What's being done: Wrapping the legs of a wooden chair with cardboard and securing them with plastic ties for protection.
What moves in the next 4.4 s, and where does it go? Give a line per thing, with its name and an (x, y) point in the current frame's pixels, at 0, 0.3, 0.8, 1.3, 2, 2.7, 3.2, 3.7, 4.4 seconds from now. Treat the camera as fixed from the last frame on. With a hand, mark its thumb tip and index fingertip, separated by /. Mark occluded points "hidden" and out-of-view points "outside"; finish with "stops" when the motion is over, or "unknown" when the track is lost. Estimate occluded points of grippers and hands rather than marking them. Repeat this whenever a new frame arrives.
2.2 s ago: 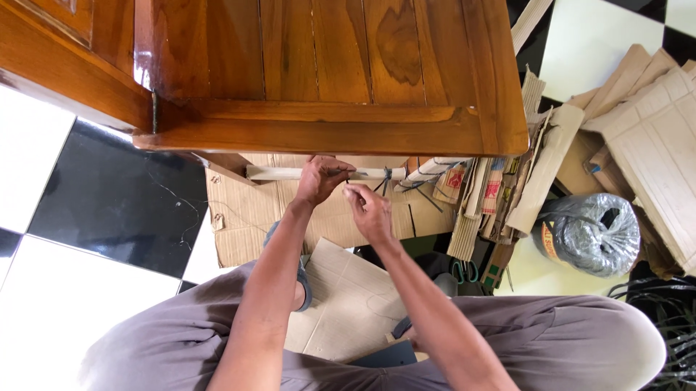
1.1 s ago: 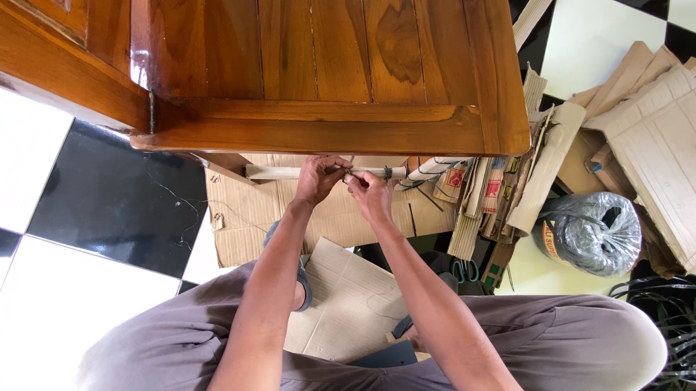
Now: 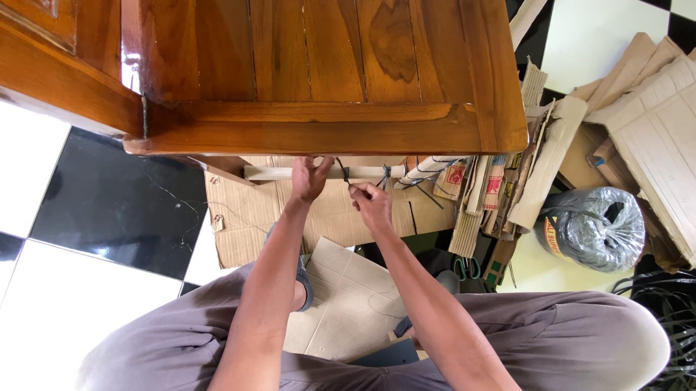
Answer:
left hand: (331, 160)/(331, 157) (324, 153)/(327, 152) (330, 153)/(324, 169) (347, 158)/(344, 171) (341, 178)/(345, 172) (338, 177)/(343, 171) (336, 176)/(339, 169) (344, 173)/(344, 168) (338, 163)/(335, 166)
right hand: (350, 191)/(351, 188) (353, 198)/(349, 199) (349, 192)/(348, 187) (341, 181)/(342, 175) (350, 169)/(353, 170) (346, 176)/(344, 172) (343, 178)/(343, 172) (344, 178)/(345, 173) (352, 192)/(349, 194)

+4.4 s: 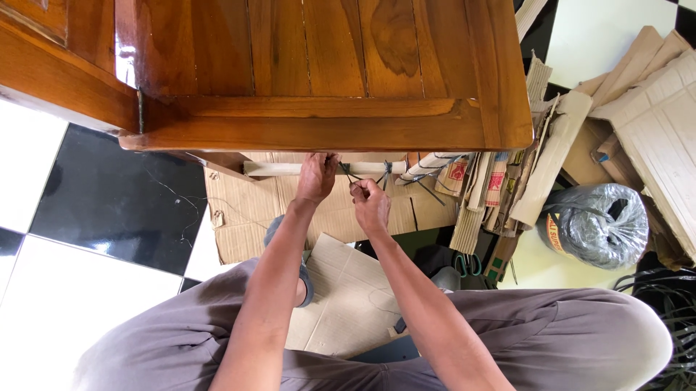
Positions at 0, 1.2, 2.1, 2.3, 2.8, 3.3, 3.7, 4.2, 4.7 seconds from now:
left hand: (338, 158)/(335, 161) (350, 180)/(344, 160) (366, 228)/(354, 215) (394, 239)/(392, 236) (447, 277)/(448, 276) (482, 302)/(482, 301) (505, 345)/(505, 342) (519, 387)/(526, 382) (517, 390)/(520, 384)
right hand: (352, 188)/(350, 190) (359, 229)/(362, 233) (383, 250)/(380, 253) (395, 254)/(392, 256) (452, 296)/(445, 291) (484, 321)/(482, 315) (530, 358)/(530, 358) outside outside

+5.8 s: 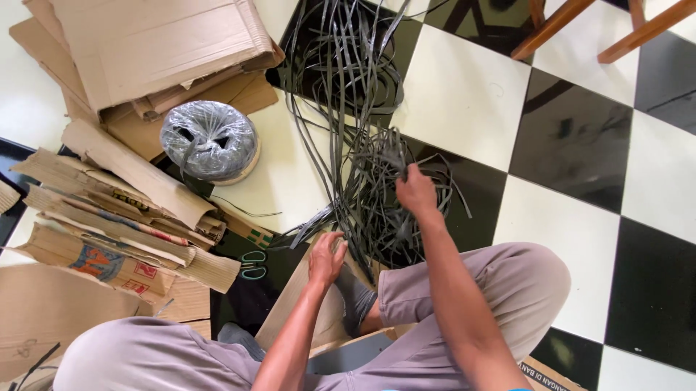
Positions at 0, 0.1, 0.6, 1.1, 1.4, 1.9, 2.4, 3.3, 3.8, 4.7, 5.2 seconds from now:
dark plastic tie: hidden hidden hidden hidden hidden (291, 230) (271, 244) (137, 361) outside outside outside
bunch of dark plastic ties: (391, 165) (383, 172) (338, 161) (296, 211) (290, 197) (289, 195) (248, 189) stops
left hand: (345, 243)/(344, 235) (345, 234)/(344, 226) (302, 222)/(307, 222) (268, 241)/(278, 239) (307, 261)/(295, 242) (282, 248)/(286, 244) (268, 244)/(274, 238) (157, 378)/(152, 363) outside outside outside
right hand: (400, 180)/(407, 176) (395, 185)/(401, 180) (324, 182)/(338, 169) (291, 214)/(290, 226) (279, 206)/(290, 198) (303, 211)/(314, 201) (255, 213)/(257, 214) (133, 360)/(140, 360) outside outside outside

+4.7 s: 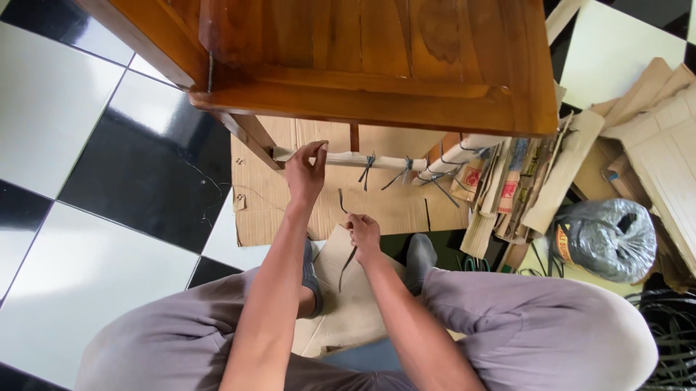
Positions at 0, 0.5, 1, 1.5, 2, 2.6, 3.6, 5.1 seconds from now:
dark plastic tie: (351, 234) (338, 193) (339, 187) (333, 165) (337, 148) (337, 150) (337, 158) (339, 152)
left hand: (326, 147)/(327, 145) (329, 145)/(327, 148) (336, 143)/(323, 141) (335, 141)/(334, 144) (335, 147)/(332, 150) (337, 152)/(334, 147) (336, 145)/(336, 143) (340, 153)/(339, 149)
right hand: (349, 215)/(351, 222) (339, 166)/(339, 163) (338, 164)/(336, 163) (332, 175)/(333, 181) (341, 138)/(343, 146) (357, 150)/(350, 162) (334, 170)/(336, 175) (340, 163)/(336, 159)

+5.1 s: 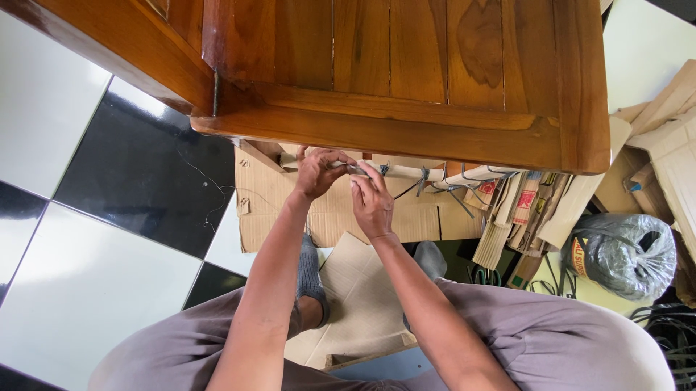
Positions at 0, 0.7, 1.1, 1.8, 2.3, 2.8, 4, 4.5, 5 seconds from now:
right hand: (354, 183)/(351, 179) (355, 202)/(356, 204) (357, 205)/(358, 204) (348, 190)/(344, 187) (351, 181)/(341, 173) (346, 180)/(340, 178) (356, 166)/(359, 167) (353, 164)/(355, 160) (359, 177)/(359, 172)

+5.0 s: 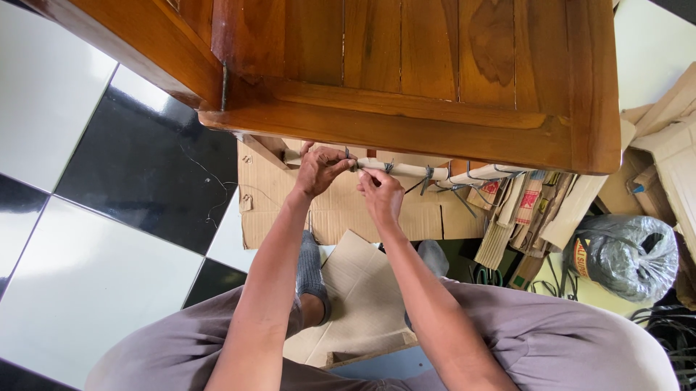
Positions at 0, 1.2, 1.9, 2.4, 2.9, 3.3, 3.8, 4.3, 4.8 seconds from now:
right hand: (362, 175)/(362, 170) (352, 218)/(365, 207) (355, 173)/(354, 171) (353, 167)/(352, 165) (356, 166)/(357, 168) (358, 165)/(362, 166) (360, 169)/(361, 164) (358, 169)/(352, 164) (353, 170)/(350, 170)

